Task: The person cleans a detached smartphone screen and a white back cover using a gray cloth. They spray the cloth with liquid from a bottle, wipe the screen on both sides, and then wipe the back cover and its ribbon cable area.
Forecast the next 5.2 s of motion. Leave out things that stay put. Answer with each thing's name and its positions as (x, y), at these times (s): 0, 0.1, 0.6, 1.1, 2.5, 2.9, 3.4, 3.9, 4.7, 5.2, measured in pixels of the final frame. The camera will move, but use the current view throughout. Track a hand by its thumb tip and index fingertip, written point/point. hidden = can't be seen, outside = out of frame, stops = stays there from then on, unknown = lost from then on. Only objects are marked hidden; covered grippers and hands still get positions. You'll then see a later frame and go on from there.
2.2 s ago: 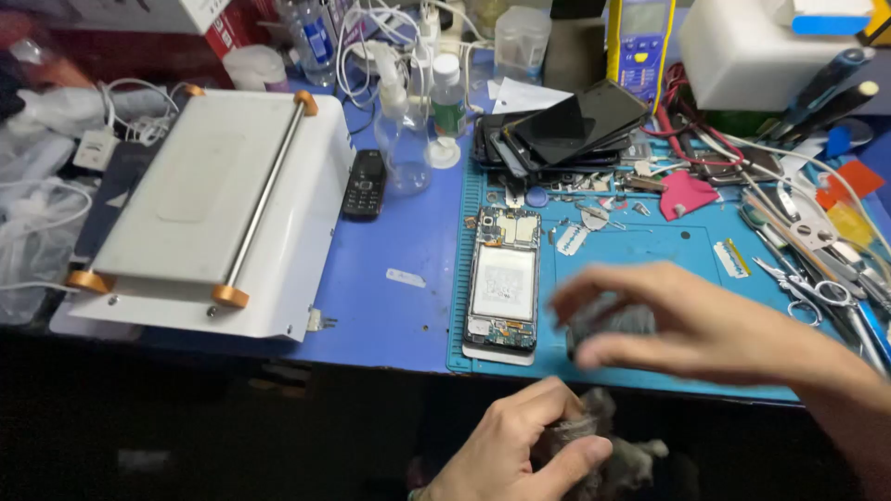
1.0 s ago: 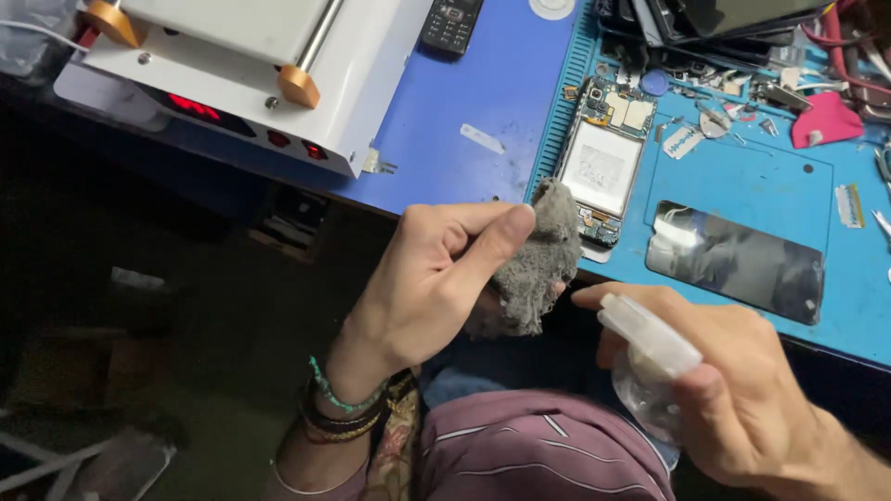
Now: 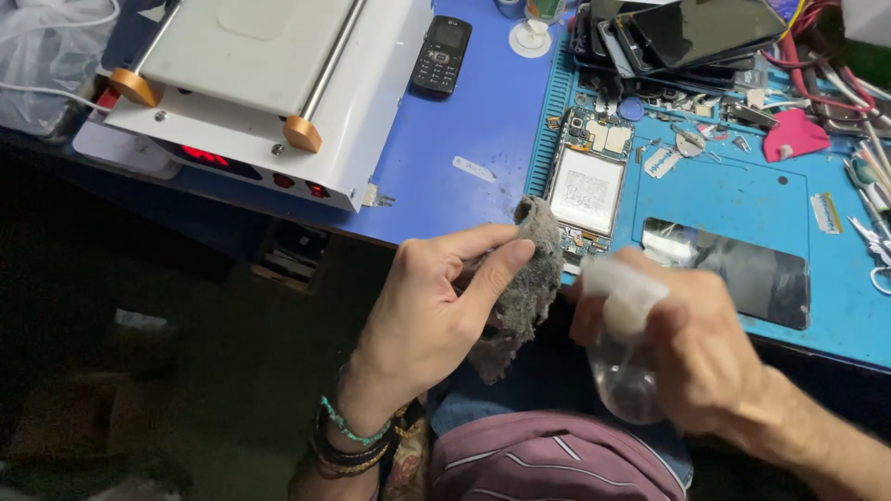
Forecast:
gray cleaning cloth: (523, 289) (516, 294) (510, 298) (548, 304) (825, 417) (798, 317) (737, 268) (723, 324) (724, 328) (734, 314)
clear spray bottle: (624, 345) (654, 267) (509, 0) (583, 97) (583, 97) (583, 97) (583, 97) (583, 97) (583, 97) hidden
left hand: (524, 257)/(529, 242) (527, 258)/(525, 236) (514, 258)/(520, 249) (546, 282)/(550, 276) (792, 448)/(823, 395) (728, 332)/(734, 223) (722, 364)/(716, 228) (686, 362)/(718, 229) stops
right hand: (673, 304)/(580, 328) (774, 208)/(602, 169) outside (579, 81)/outside (776, 423)/(823, 415) (783, 349)/(786, 310) (761, 307)/(735, 266) (770, 366)/(727, 329) (764, 378)/(724, 337) (774, 351)/(734, 314)

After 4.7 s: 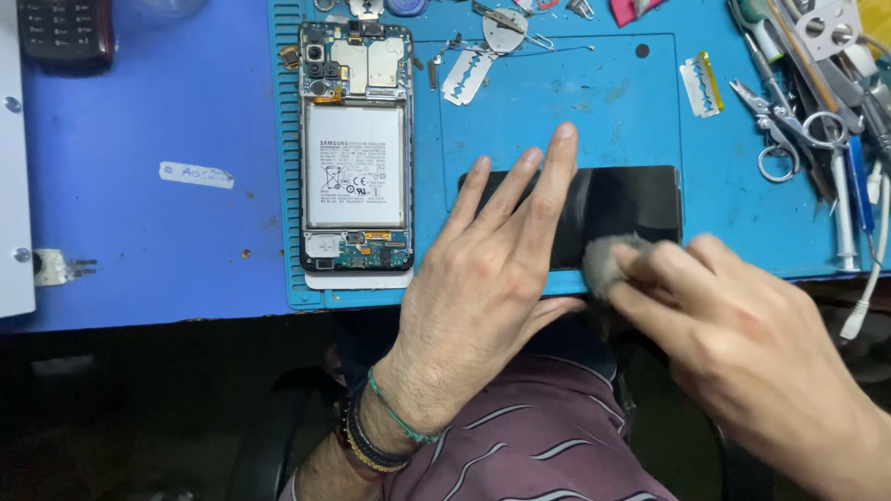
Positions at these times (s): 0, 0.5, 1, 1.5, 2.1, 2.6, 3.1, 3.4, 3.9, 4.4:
gray cleaning cloth: (610, 264) (628, 229) (642, 230) (662, 223) (598, 264) (579, 261) (600, 191) (579, 224) (591, 187) (623, 227)
left hand: (570, 315)/(562, 148) (569, 307)/(568, 142) (567, 309)/(564, 147) (565, 313)/(568, 149) (571, 312)/(564, 145) (570, 312)/(562, 147) (570, 317)/(567, 145) (578, 315)/(568, 136) (573, 316)/(567, 143) (555, 283)/(578, 249)
right hand: (659, 324)/(608, 280) (676, 269)/(627, 230) (696, 272)/(646, 231) (712, 264)/(663, 224) (642, 312)/(596, 272) (612, 307)/(575, 276) (641, 225)/(601, 195) (603, 269)/(573, 240) (624, 214)/(589, 193) (681, 267)/(627, 231)

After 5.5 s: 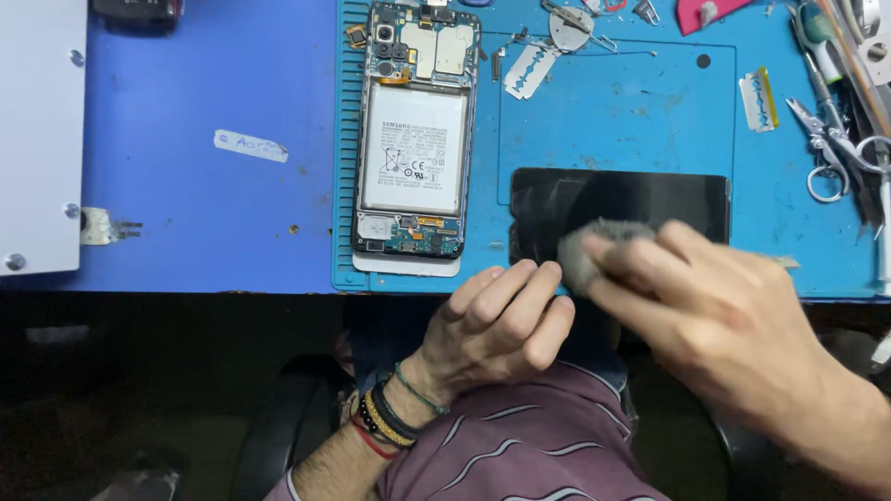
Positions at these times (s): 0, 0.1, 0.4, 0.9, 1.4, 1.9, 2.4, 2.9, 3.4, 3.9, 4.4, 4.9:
gray cleaning cloth: (592, 250) (633, 228) (637, 201) (628, 237) (590, 258) (568, 255) (574, 213) (561, 243) (596, 263) (648, 272) (661, 283) (614, 288)
left hand: (559, 292)/(570, 299) (551, 283)/(563, 305) (549, 294)/(553, 315) (536, 292)/(543, 324) (536, 293)/(542, 319) (537, 305)/(545, 323) (539, 305)/(549, 323) (536, 302)/(543, 318) (538, 303)/(544, 319) stops
right hand: (624, 296)/(583, 255) (699, 255)/(637, 237) (701, 227)/(644, 210) (680, 270)/(625, 245) (631, 295)/(583, 264) (604, 302)/(569, 273) (607, 238)/(577, 218) (612, 255)/(580, 238) (643, 304)/(594, 280) (710, 323)/(645, 290) (740, 324)/(663, 291) (664, 304)/(626, 292)

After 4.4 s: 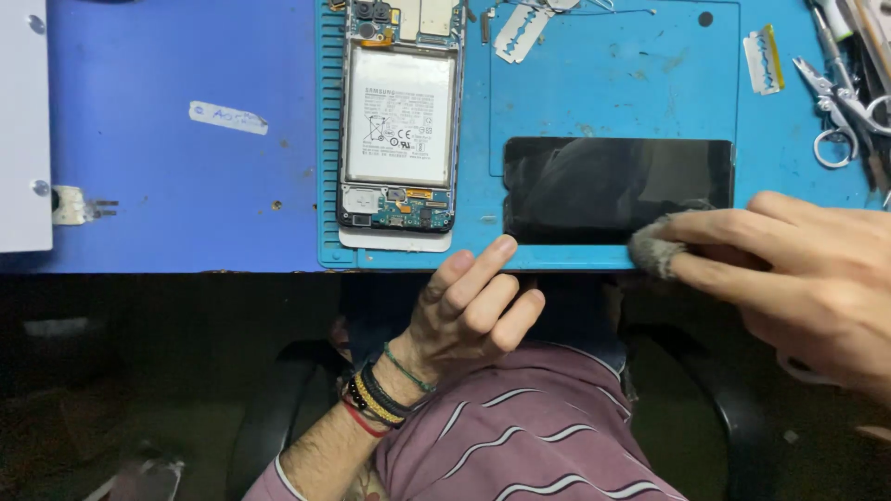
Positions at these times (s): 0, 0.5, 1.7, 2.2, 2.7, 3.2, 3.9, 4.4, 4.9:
gray cleaning cloth: (654, 248) (606, 253) (677, 258) (682, 253) (604, 250) (549, 246) (526, 253) (530, 251) (534, 248)
right hand: (735, 286)/(656, 255) (657, 268)/(618, 256) (758, 295)/(693, 270) (772, 289)/(703, 267) (682, 273)/(615, 255) (629, 266)/(570, 249) (594, 275)/(555, 259) unknown

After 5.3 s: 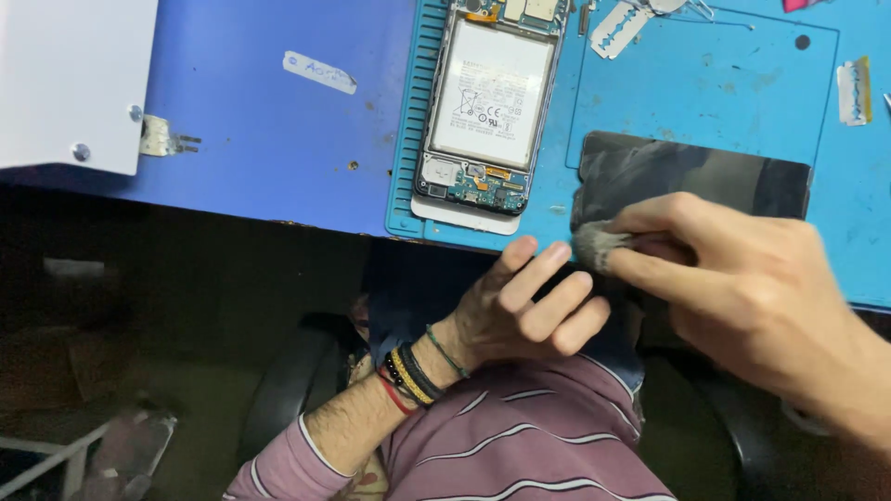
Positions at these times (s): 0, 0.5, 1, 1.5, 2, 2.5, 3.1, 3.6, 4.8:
gray cleaning cloth: (597, 246) (631, 234) (603, 226) (573, 216) (580, 208) (588, 200) (591, 227) (585, 216) (652, 253)
left hand: (593, 280)/(601, 298) (586, 266)/(602, 275) (583, 274)/(593, 286) (580, 272)/(589, 285) (582, 273)/(590, 285) (581, 271)/(591, 285) (581, 276)/(592, 287) (581, 277)/(594, 286) (584, 262)/(596, 280)
right hand: (694, 280)/(627, 258) (686, 255)/(632, 239) (655, 262)/(619, 239) (630, 248)/(596, 225) (649, 246)/(602, 219) (656, 240)/(605, 217) (654, 254)/(609, 230) (656, 243)/(609, 222) (720, 293)/(659, 260)

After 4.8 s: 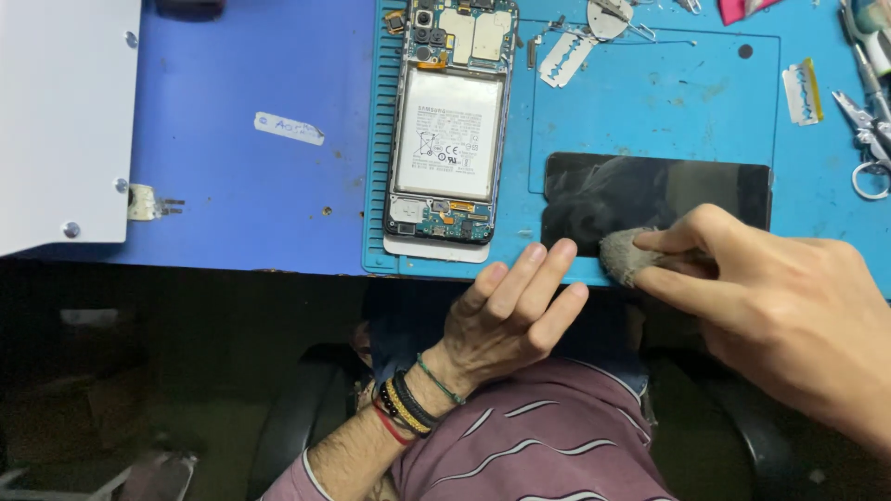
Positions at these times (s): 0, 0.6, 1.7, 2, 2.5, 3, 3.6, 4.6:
gray cleaning cloth: (629, 256) (609, 239) (648, 216) (666, 214) (649, 210) (561, 211) (568, 197) (556, 204)
left hand: (568, 270)/(576, 287) (585, 274)/(599, 260) (573, 267)/(591, 257) (574, 266)/(591, 259) (571, 267)/(589, 257) stops
right hand: (699, 290)/(635, 263) (683, 266)/(619, 235) (703, 227)/(642, 201) (709, 234)/(657, 197) (705, 235)/(643, 202) (611, 242)/(572, 213) (625, 224)/(577, 200) (613, 234)/(562, 197)

